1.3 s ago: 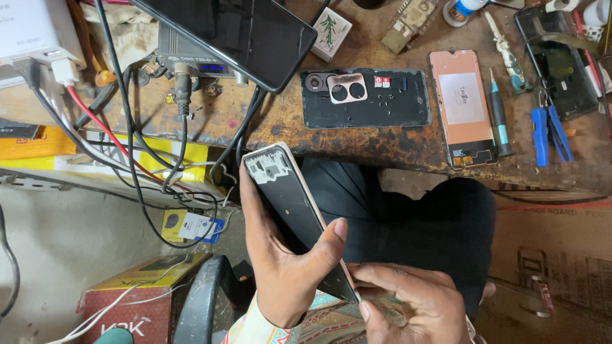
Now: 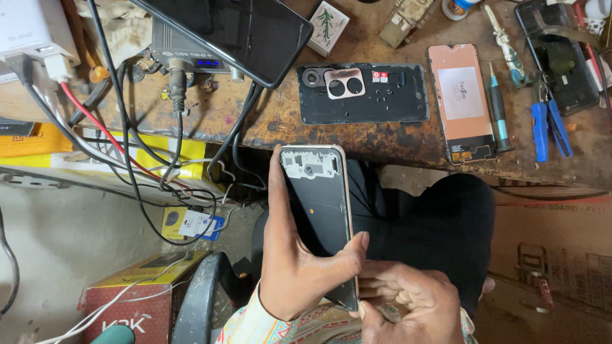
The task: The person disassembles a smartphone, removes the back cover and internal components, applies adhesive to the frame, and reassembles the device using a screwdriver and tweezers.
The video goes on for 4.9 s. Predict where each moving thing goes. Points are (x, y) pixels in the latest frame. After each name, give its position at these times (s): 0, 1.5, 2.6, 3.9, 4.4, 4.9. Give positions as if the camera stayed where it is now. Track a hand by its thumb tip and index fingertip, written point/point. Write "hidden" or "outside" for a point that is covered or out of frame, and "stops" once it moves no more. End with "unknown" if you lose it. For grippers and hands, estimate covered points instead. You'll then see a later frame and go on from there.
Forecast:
opened smartphone body: (320, 222) (243, 241) (409, 276) (466, 255) (448, 265) (441, 261)
rose-gold phone frame: (323, 222) (243, 241) (411, 278) (466, 246) (448, 255) (441, 254)
black motherboard cover: hidden (256, 304) (367, 326) hidden hidden hidden
left hand: (361, 244)/(280, 145) (192, 259)/(266, 163) (379, 250)/(429, 255) (397, 279)/(408, 227) (382, 276)/(386, 250) (370, 265)/(371, 249)
right hand: (355, 302)/(353, 266) (408, 303)/(388, 276) (539, 304)/(498, 198) (567, 177)/(538, 222) (549, 185)/(521, 227) (550, 181)/(519, 227)

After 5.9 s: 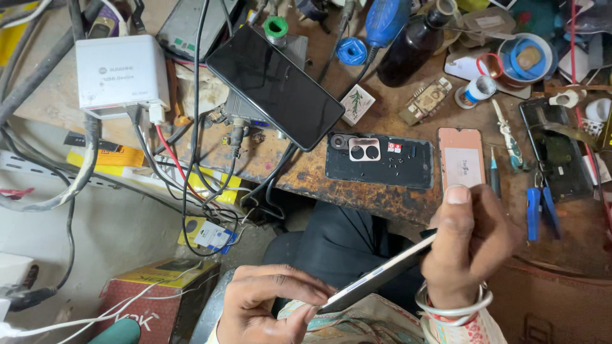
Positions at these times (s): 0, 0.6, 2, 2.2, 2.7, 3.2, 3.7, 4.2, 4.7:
opened smartphone body: (378, 275) (353, 293) (333, 311) (331, 310) (304, 233) (282, 225) (305, 225) (325, 232) (360, 258)
rose-gold phone frame: (378, 271) (350, 290) (332, 303) (330, 302) (307, 228) (287, 222) (308, 225) (327, 231) (362, 257)
left hand: (314, 311)/(320, 298) (327, 311)/(326, 304) (329, 334)/(329, 295) (321, 332)/(323, 283) (309, 255)/(222, 197) (319, 247)/(260, 184) (338, 257)/(273, 178) (351, 265)/(293, 180) (376, 287)/(334, 208)
right hand: (462, 193)/(445, 223) (410, 194)/(405, 217) (352, 307)/(341, 283) (352, 305)/(340, 287) (381, 276)/(379, 250) (348, 296)/(346, 268) (354, 302)/(351, 267) (360, 309)/(368, 275) (386, 266)/(433, 201)

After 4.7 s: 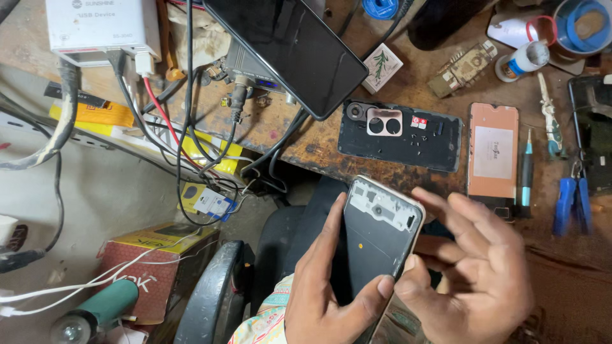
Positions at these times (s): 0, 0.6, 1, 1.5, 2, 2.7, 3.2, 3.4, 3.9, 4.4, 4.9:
opened smartphone body: (371, 250) (372, 261) (372, 261) (365, 277) (357, 316) (358, 289) (320, 182) (315, 186) (329, 207) (326, 209) (340, 206)
rose-gold phone frame: (373, 250) (374, 261) (374, 261) (367, 277) (359, 312) (360, 284) (326, 182) (321, 186) (334, 206) (330, 209) (345, 205)
left hand: (387, 285)/(345, 192) (375, 302)/(342, 206) (362, 300)/(347, 204) (356, 320)/(352, 221) (334, 329)/(366, 263) (328, 297)/(380, 234) (362, 211)/(313, 138) (357, 220)/(309, 133) (372, 249)/(314, 155) (367, 245)/(309, 156) (383, 249)/(326, 153)
right hand: (403, 265)/(464, 196) (437, 272)/(435, 232) (440, 275)/(430, 239) (432, 291)/(418, 232) (414, 304)/(394, 281) (449, 313)/(435, 295) (377, 282)/(383, 247) (363, 285)/(370, 251) (367, 292)/(369, 254) (362, 275)/(347, 260) (365, 294)/(368, 252)

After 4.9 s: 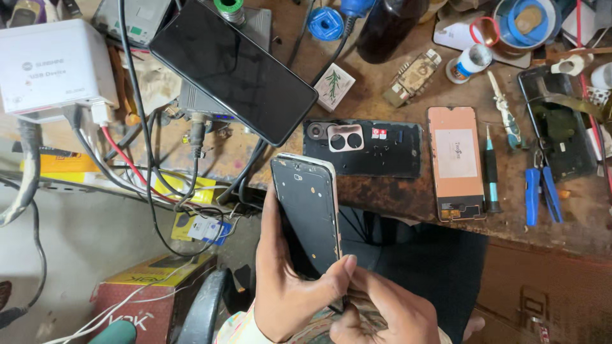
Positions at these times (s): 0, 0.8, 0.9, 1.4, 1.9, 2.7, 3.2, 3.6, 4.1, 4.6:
opened smartphone body: (309, 225) (324, 235) (329, 236) (334, 237) (324, 238) (351, 246) (363, 251) (370, 258) (375, 261) (311, 259)
rose-gold phone frame: (313, 223) (328, 233) (332, 234) (337, 236) (330, 238) (355, 246) (367, 251) (374, 259) (385, 262) (321, 259)
left hand: (347, 265)/(284, 176) (338, 272)/(293, 180) (340, 276)/(295, 179) (345, 278)/(300, 181) (337, 276)/(301, 184) (369, 301)/(315, 186) (376, 302)/(328, 190) (371, 303)/(334, 196) (367, 318)/(354, 201) (305, 296)/(323, 196)
right hand: (348, 307)/(347, 263) (349, 307)/(357, 252) (344, 300)/(357, 248) (348, 297)/(363, 251) (346, 316)/(363, 256) (380, 279)/(396, 217) (386, 276)/(407, 220) (392, 276)/(421, 208) (418, 251)/(418, 202) (360, 308)/(370, 253)

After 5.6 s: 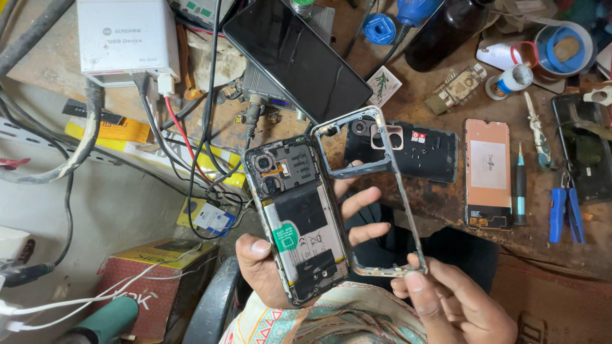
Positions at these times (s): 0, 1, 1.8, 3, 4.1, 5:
opened smartphone body: (296, 222) (308, 221) (311, 222) (320, 219) (368, 258) (381, 263)
rose-gold phone frame: (371, 193) (536, 182) (493, 199) (403, 155) stops
black motherboard cover: (282, 167) (299, 168) (302, 168) (310, 168) (382, 214) (496, 241)
left hand: (264, 243)/(335, 169) (266, 238)/(340, 184) (270, 238)/(341, 185) (276, 236)/(353, 183) (318, 268)/(364, 253) (342, 273)/(407, 253)
right hand: (415, 281)/(419, 260) (565, 254)/(557, 252) (558, 220)/(564, 204) (489, 208)/(514, 180) (368, 280)/(390, 241) (550, 247)/(541, 239)

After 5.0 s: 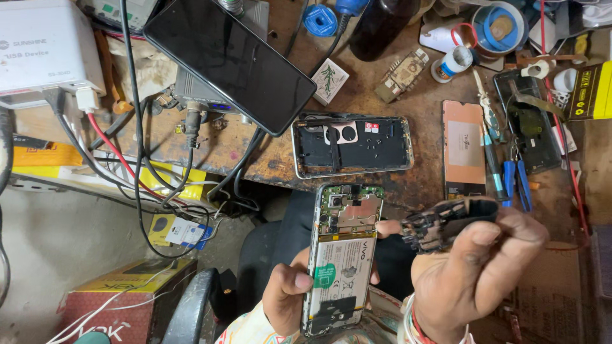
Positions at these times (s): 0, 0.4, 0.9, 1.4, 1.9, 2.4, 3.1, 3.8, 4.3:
opened smartphone body: (341, 258) (348, 261) (316, 244) (312, 245) (315, 254) (328, 261) (333, 256) (265, 228) (282, 228)
black motherboard cover: (442, 226) (425, 213) (435, 144) (359, 140) (349, 135) stops
left hand: (301, 275)/(368, 242) (301, 269)/(368, 241) (273, 257)/(347, 208) (264, 259)/(342, 208) (265, 282)/(345, 220) (276, 299)/(346, 228) (287, 283)/(357, 240) (221, 262)/(297, 183) (237, 260)/(311, 192)
right hand: (491, 224)/(485, 215) (466, 221)/(461, 208) (456, 155)/(465, 157) (371, 159)/(380, 148) (397, 180)/(406, 156) (366, 240)/(365, 199) (367, 230)/(362, 197) (302, 317)/(339, 268) (312, 301)/(304, 284)

